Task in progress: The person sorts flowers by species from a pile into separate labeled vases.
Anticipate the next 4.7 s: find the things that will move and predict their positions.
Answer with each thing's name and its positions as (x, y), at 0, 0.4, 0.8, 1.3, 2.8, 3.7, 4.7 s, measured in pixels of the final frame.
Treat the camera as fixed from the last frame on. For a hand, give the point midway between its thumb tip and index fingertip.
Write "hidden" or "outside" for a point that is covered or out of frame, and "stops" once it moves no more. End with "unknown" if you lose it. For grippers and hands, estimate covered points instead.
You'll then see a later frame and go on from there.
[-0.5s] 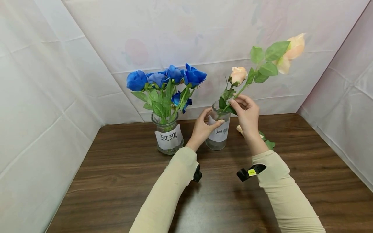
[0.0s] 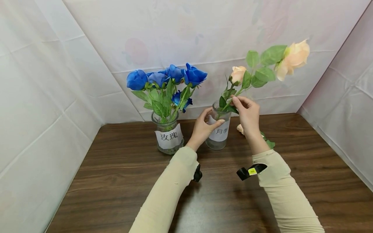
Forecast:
peach rose with leafy stem: (261, 73) (258, 79) (252, 80) stops
peach rose with leafy stem: (268, 144) (268, 144) (268, 144) (268, 144) (268, 144) (273, 151) (313, 108)
right hand: (228, 97) (229, 99) (229, 101) (245, 112) (271, 161) (273, 162) (283, 122)

